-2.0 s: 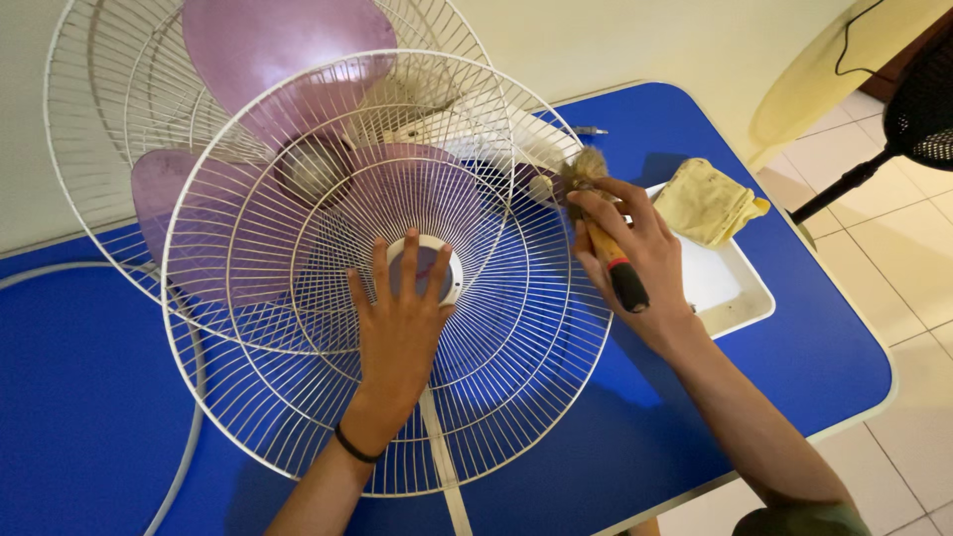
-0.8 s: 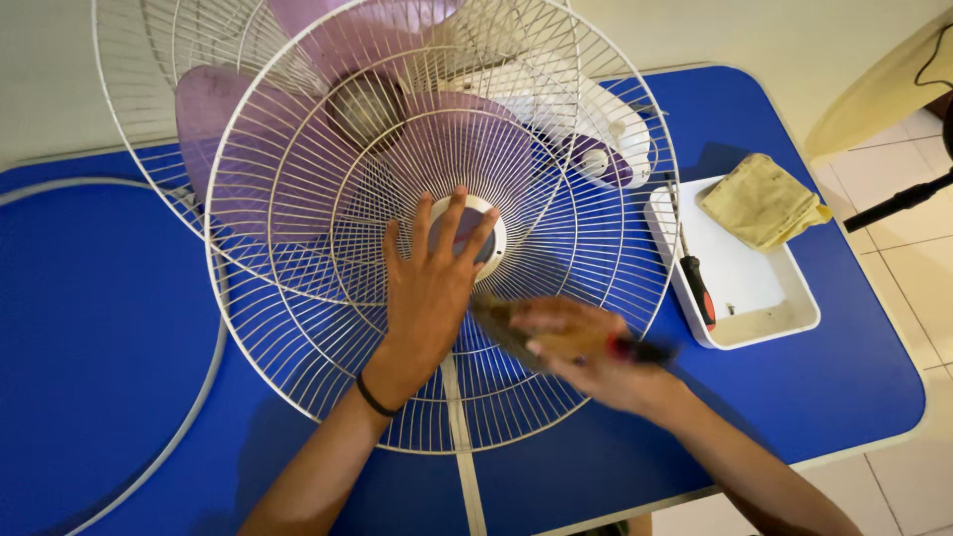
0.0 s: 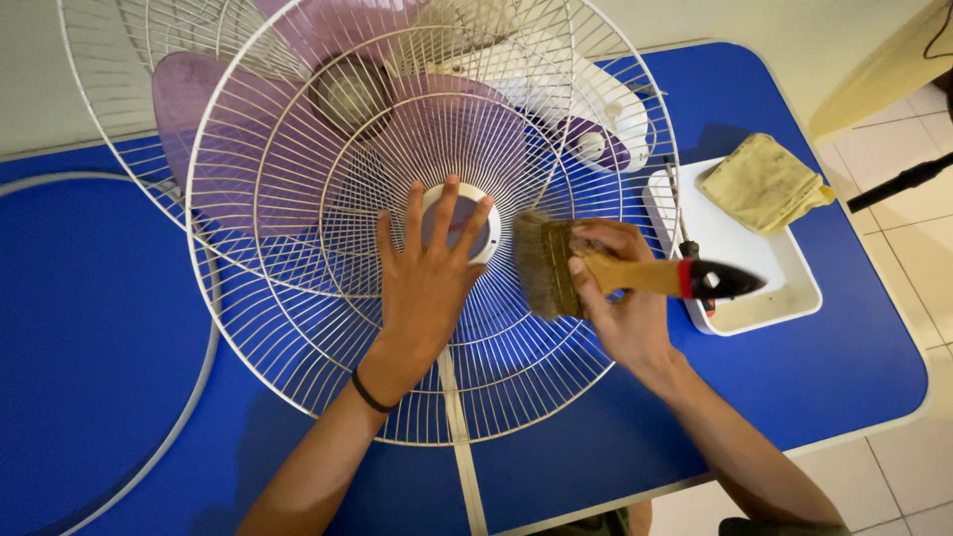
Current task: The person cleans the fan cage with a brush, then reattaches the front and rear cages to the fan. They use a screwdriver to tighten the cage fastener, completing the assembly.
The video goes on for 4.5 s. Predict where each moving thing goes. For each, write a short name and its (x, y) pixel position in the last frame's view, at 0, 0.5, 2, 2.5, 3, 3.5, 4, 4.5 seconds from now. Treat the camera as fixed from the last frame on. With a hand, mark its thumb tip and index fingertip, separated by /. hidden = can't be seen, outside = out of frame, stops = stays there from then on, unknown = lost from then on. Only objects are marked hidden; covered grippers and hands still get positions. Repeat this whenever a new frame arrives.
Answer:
wide wooden-handled paintbrush: (619, 274) (605, 300) (613, 366) (577, 333) (560, 339) (562, 323) (613, 367) (596, 317)
left hand: (484, 273)/(490, 203) (484, 272)/(490, 202) (482, 270)/(493, 205) (476, 268)/(487, 204) (474, 270)/(487, 208) (472, 263)/(487, 204) (470, 267)/(486, 205) (466, 258)/(476, 203)
right hand: (573, 266)/(583, 235) (559, 289)/(564, 245) (567, 360)/(570, 304) (546, 323)/(569, 283) (521, 337)/(553, 308) (523, 317)/(553, 288) (573, 371)/(597, 343) (555, 325)/(568, 248)

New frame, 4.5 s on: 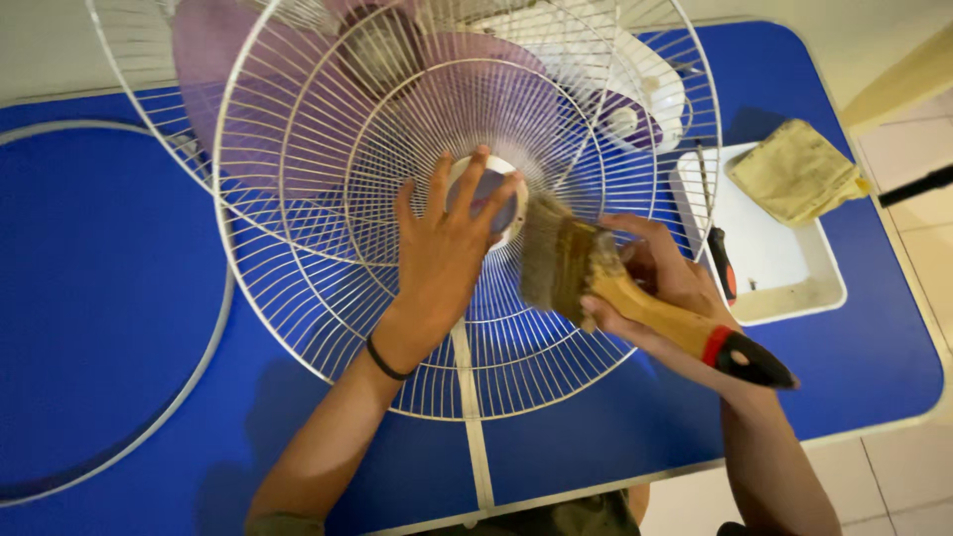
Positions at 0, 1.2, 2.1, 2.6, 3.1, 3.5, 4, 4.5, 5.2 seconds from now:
wide wooden-handled paintbrush: (633, 299) (484, 179) (318, 222) (309, 224) (209, 267) (387, 268) (406, 310) (301, 388) (319, 385)
white wire front fan cage with logo hub: (482, 203) (485, 207) (471, 209) (465, 205) (464, 197) stops
left hand: (497, 231)/(512, 174) (487, 190)/(476, 153) (349, 212)/(324, 196) (337, 219)/(313, 204) (236, 259)/(201, 256) (386, 278)/(392, 251) (416, 323)/(423, 310) (299, 398)/(329, 367) (311, 419)/(338, 395)
right hand: (588, 304)/(607, 225) (470, 268)/(473, 155) (465, 270)/(466, 150) (455, 268)/(461, 146) (455, 256)/(461, 141) (461, 252)/(458, 141) (459, 250)/(452, 141) (456, 261)/(460, 141) (457, 256)/(459, 138)

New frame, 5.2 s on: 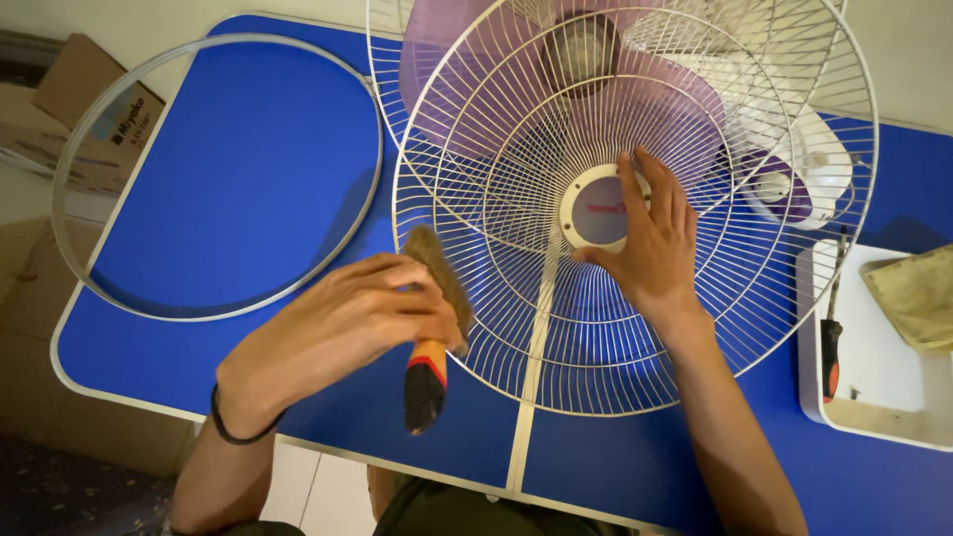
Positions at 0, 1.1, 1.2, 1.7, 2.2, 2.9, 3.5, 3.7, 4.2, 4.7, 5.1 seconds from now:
wide wooden-handled paintbrush: (432, 331) (543, 299) (552, 277) (572, 242) (584, 245) (645, 248) (621, 361) (637, 341) (565, 427) (635, 360) (650, 416)
white wire front fan cage with logo hub: (605, 208) (600, 213) (601, 210) (603, 211) (602, 211) (606, 220) (603, 223) (607, 224) (610, 231) stops
left hand: (415, 357)/(446, 346) (538, 306)/(541, 277) (550, 286)/(544, 247) (586, 264)/(578, 201) (594, 265)/(593, 210) (597, 227)/(613, 187) (570, 235)/(616, 189) (570, 235)/(619, 194) (576, 240)/(621, 194) stops
right hand: (573, 265)/(626, 155) (571, 268)/(620, 160) (573, 262)/(621, 159) (577, 251)/(614, 172) (591, 265)/(618, 163) (672, 242)/(708, 191) (626, 372)/(600, 325) (635, 341)/(616, 307) (567, 426)/(531, 401) (631, 364)/(606, 338) (654, 417)/(610, 393)

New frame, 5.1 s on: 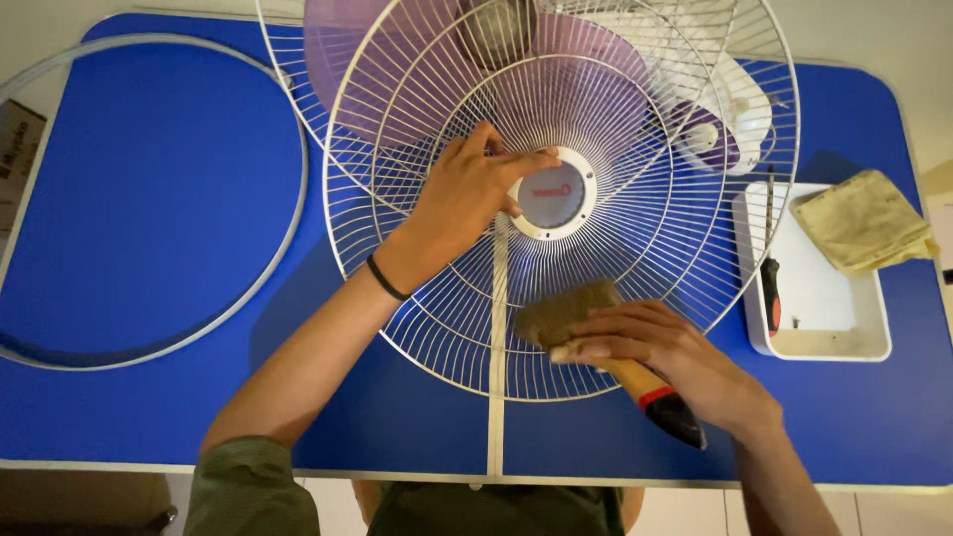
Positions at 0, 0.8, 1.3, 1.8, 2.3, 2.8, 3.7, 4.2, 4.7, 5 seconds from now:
wide wooden-handled paintbrush: (614, 359) (664, 373) (667, 286) (738, 346) (893, 247) (838, 243) (812, 262) stops
white wire front fan cage with logo hub: (551, 192) (567, 187) (574, 191) (571, 195) (573, 208) (580, 208) (569, 201) (417, 128) outside outside
left hand: (519, 209)/(556, 158) (533, 208)/(572, 154) (539, 213)/(577, 162) (537, 214)/(576, 161) (547, 242)/(572, 185) (548, 240)/(571, 194) (523, 189)/(545, 162) (537, 143)/outside (387, 304)/outside (252, 229)/outside
right hand: (618, 359)/(575, 345) (680, 396)/(632, 375) (659, 296)/(635, 264) (741, 360)/(711, 341) (900, 239)/(903, 221) (839, 227)/(848, 218) (847, 208)/(814, 193) (751, 92)/(739, 60) (395, 183)/(400, 135) (338, 215)/(337, 178)

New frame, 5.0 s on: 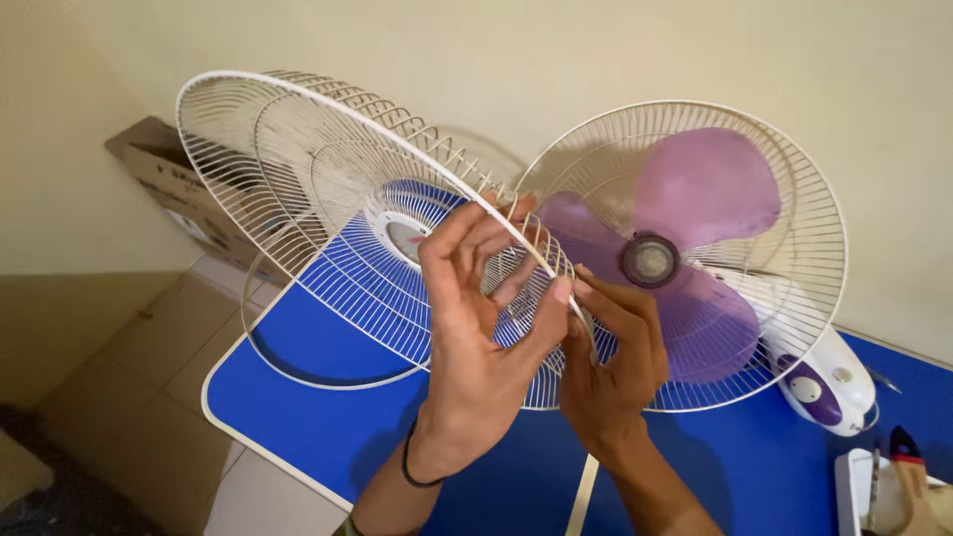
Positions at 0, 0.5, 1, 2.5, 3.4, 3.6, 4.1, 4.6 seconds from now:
white wire front fan cage with logo hub: (399, 235) (376, 233) (362, 185) (500, 245) (402, 280) (393, 281) (363, 294) (364, 291)
thin white cage rim ring: (369, 268) (369, 268) (369, 268) (351, 285) (175, 211) (179, 202) (331, 185) (389, 222)
left hand: (568, 295)/(486, 204) (525, 282)/(434, 197) (443, 351)/(336, 263) (409, 396)/(409, 348) (213, 294)/(217, 288) (212, 283)/(217, 274) (318, 301)/(334, 290) (351, 352)/(367, 343)
right hand: (568, 305)/(586, 286) (515, 307)/(548, 280) (547, 259)/(516, 259) (696, 291)/(664, 298) (574, 310)/(561, 332) (563, 313)/(545, 334) (516, 330)/(491, 345) (513, 339)/(489, 349)

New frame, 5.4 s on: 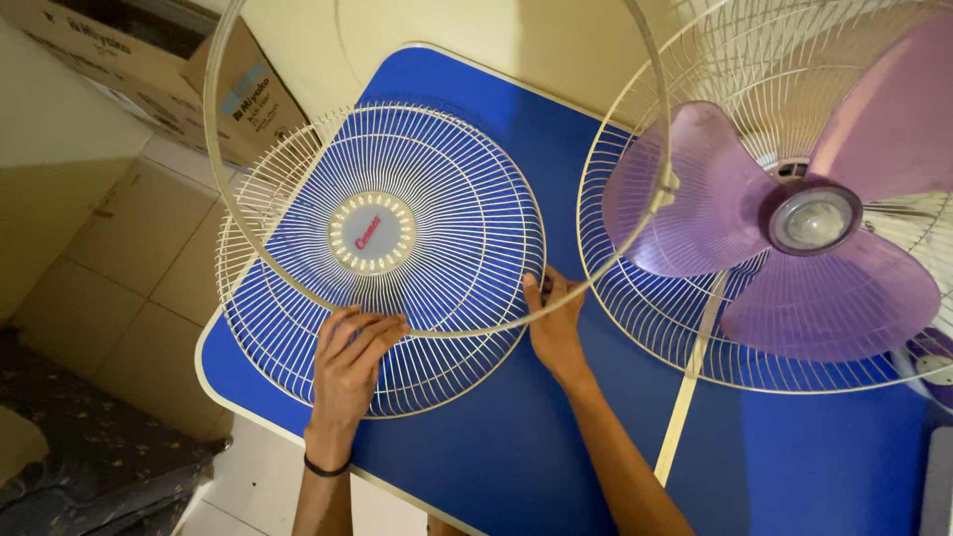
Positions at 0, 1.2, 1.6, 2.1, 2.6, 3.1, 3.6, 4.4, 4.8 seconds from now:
thin white cage rim ring: (436, 127) (508, 92) (733, 97) (850, 131) (889, 177) (850, 172) (835, 186) (832, 179) (833, 173)
left hand: (396, 335)/(406, 324) (441, 350)/(451, 335) (549, 374)/(564, 361) (645, 365)/(661, 343) (587, 171)/(544, 122) (573, 135)/(582, 107) (571, 137)/(576, 116) (575, 140)/(575, 115) (573, 134)/(564, 107)
right hand: (528, 277)/(545, 270) (778, 299)/(729, 250) outside outside outside outside outside outside outside

